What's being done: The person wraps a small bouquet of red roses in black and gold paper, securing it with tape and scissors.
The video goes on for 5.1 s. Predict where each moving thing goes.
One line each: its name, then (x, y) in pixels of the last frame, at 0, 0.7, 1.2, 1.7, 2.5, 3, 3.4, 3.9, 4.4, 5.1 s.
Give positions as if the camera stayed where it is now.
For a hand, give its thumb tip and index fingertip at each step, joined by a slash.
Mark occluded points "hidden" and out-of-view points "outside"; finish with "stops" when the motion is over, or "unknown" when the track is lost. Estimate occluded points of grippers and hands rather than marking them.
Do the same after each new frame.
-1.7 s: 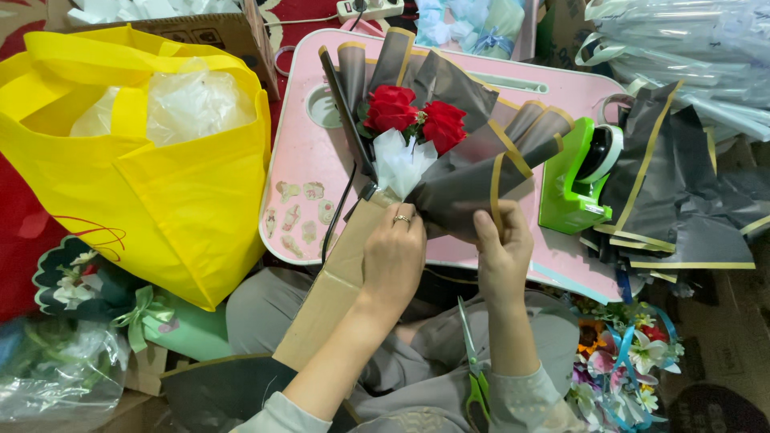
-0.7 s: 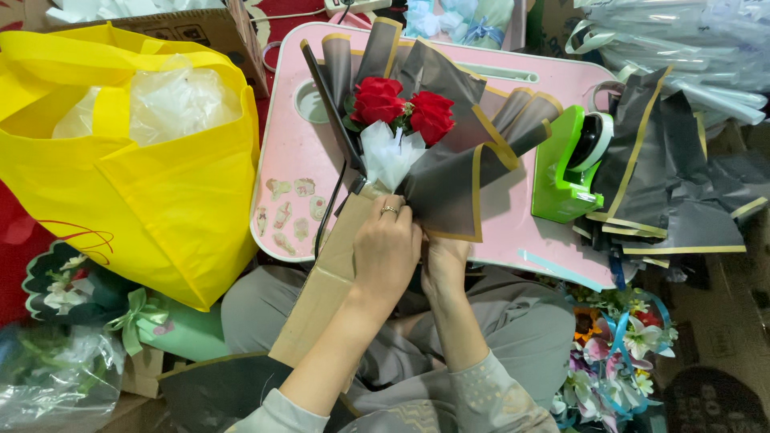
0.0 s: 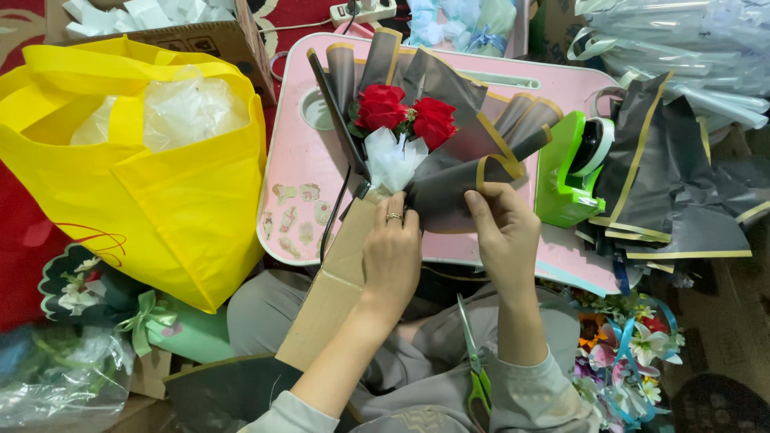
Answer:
red rose bouquet with cardboard base: (395, 161) (394, 160) (395, 161) (396, 161) (397, 160) (398, 159) (400, 158) (406, 160) (413, 169) (408, 158)
black gold-edged wrapping sheet: (460, 186) (461, 177) (462, 177) (461, 178) (465, 176) (465, 180) (466, 179) (475, 194) (483, 216) (474, 190)
left hand: (410, 224)/(409, 220) (410, 217)/(411, 217) (409, 221)/(414, 220) (410, 215)/(416, 216) (408, 215)/(412, 219) (403, 221)/(413, 218) (411, 215)/(415, 211) (416, 220)/(419, 216) (424, 230)/(424, 225) (422, 216)/(421, 211)
right hand: (472, 192)/(470, 186) (471, 187)/(475, 178) (488, 185)/(491, 188) (500, 144)/(500, 141) (493, 133)/(495, 139) (502, 144)/(494, 129) (502, 142)/(502, 138) (527, 180)/(536, 179) (544, 223)/(548, 224) (514, 175)/(521, 180)

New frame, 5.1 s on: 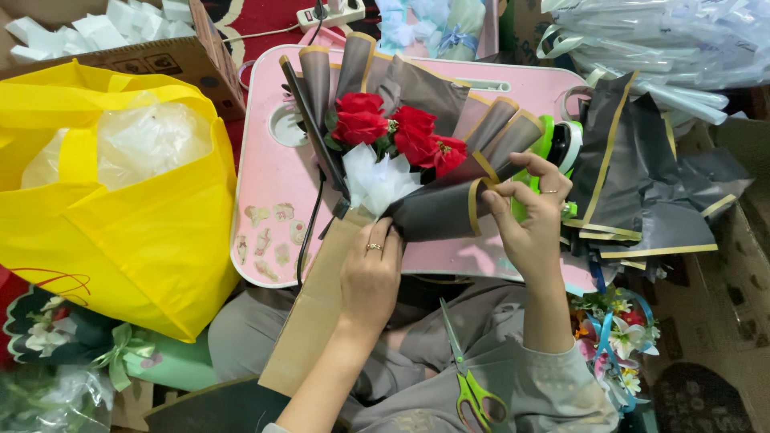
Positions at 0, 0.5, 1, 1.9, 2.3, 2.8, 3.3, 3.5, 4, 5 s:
black gold-edged wrapping sheet: (445, 207) (450, 208) (454, 199) (445, 193) (446, 193) (450, 191) (445, 192) (444, 185) (444, 200) (448, 207)
right hand: (483, 192)/(491, 195) (509, 192)/(511, 185) (420, 244)/(426, 243) (408, 230)/(410, 227) (431, 242)/(434, 229) (452, 206)/(453, 208) (426, 229)/(427, 228) (436, 206)/(429, 206) (457, 179)/(474, 180) (481, 178)/(487, 201)

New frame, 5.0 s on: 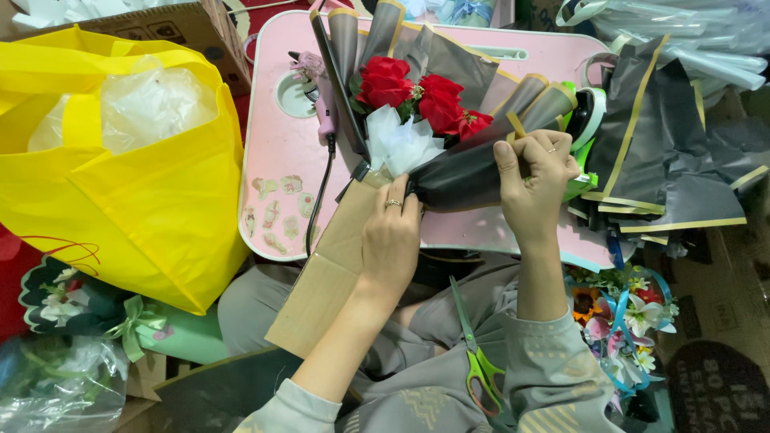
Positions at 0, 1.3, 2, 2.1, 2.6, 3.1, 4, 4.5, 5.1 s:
black gold-edged wrapping sheet: (463, 174) (466, 166) (471, 167) (472, 165) (470, 161) stops
right hand: (500, 141)/(505, 166) (500, 160)/(503, 153) (431, 217)/(440, 209) (432, 224)/(441, 216) (428, 202)/(431, 199) (459, 209)/(456, 208) (525, 145)/(526, 160) (504, 94)/(508, 121) (527, 152)/(529, 163)

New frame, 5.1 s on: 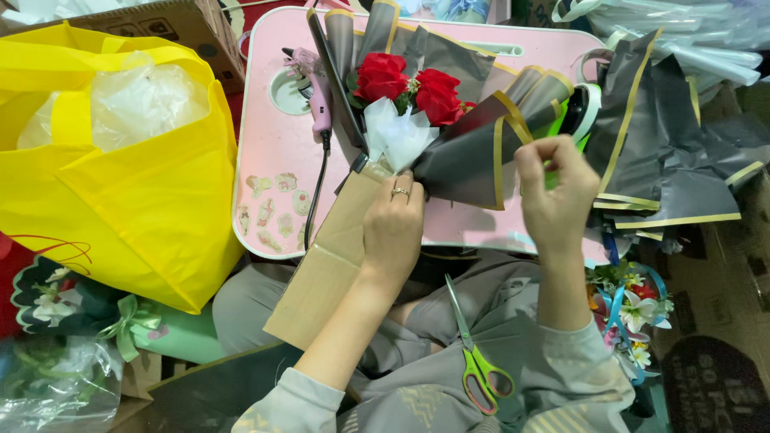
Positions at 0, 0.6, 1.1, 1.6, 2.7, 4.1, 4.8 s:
right hand: (520, 146)/(522, 158) (478, 170)/(478, 162) (480, 169)/(482, 157) (448, 200)/(457, 188) (453, 159)/(453, 147) (504, 104)/(499, 120) (480, 153)/(448, 138)

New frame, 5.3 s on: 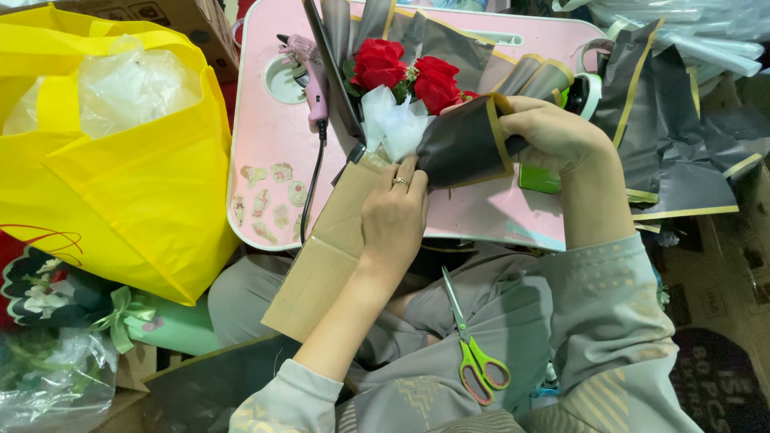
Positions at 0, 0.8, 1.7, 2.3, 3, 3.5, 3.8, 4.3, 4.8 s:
red rose bouquet with cardboard base: (393, 121) (368, 138) (364, 141) stops
black gold-edged wrapping sheet: (466, 143) (440, 172) (434, 190) (433, 178) (437, 169) stops
left hand: (418, 184)/(417, 186) (384, 207)/(381, 206) (378, 207)/(375, 212) (378, 205)/(374, 210) (383, 207)/(376, 208) (381, 204)/(375, 208) (380, 206)/(379, 201) (379, 206)/(377, 209) (383, 210)/(376, 211)
right hand: (492, 137)/(472, 124) (488, 176)/(489, 177) (478, 169)/(492, 211) (480, 140)/(488, 142) (404, 212)/(408, 220) (572, 184)/(587, 169) (572, 137)/(595, 127) (597, 174)/(620, 170) (571, 192)/(577, 195)

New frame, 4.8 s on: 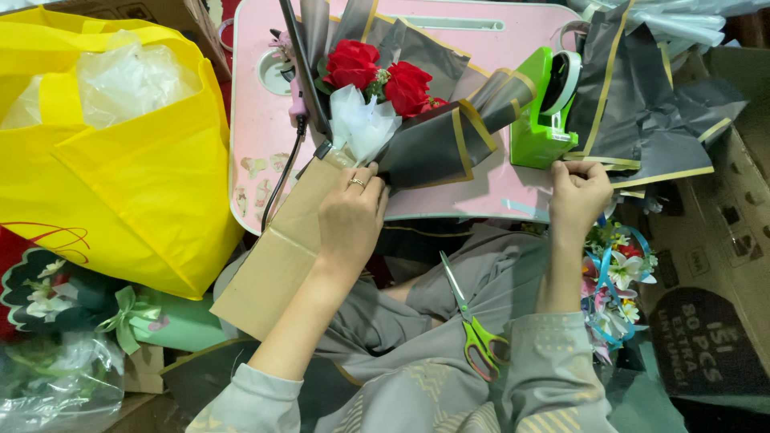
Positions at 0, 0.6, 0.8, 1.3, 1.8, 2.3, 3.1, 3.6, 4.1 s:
piece of clear tape: (562, 156) (549, 193) (494, 220) (397, 191) (374, 173) (372, 174) (390, 196) (392, 200) hidden
left hand: (385, 187)/(379, 188) (382, 185)/(378, 184) (382, 187)/(375, 189) (383, 186)/(372, 182) (376, 188)/(374, 188) (368, 185)/(368, 185) (379, 186)/(373, 172) (383, 196)/(373, 173) (382, 194)/(374, 171)
right hand: (561, 164)/(567, 166) (551, 193)/(558, 201) (507, 227)/(503, 219) (416, 212)/(407, 192) (388, 189)/(375, 172) (385, 189)/(372, 172) (401, 206)/(412, 187) (403, 206)/(428, 193) (395, 190)/(411, 172)

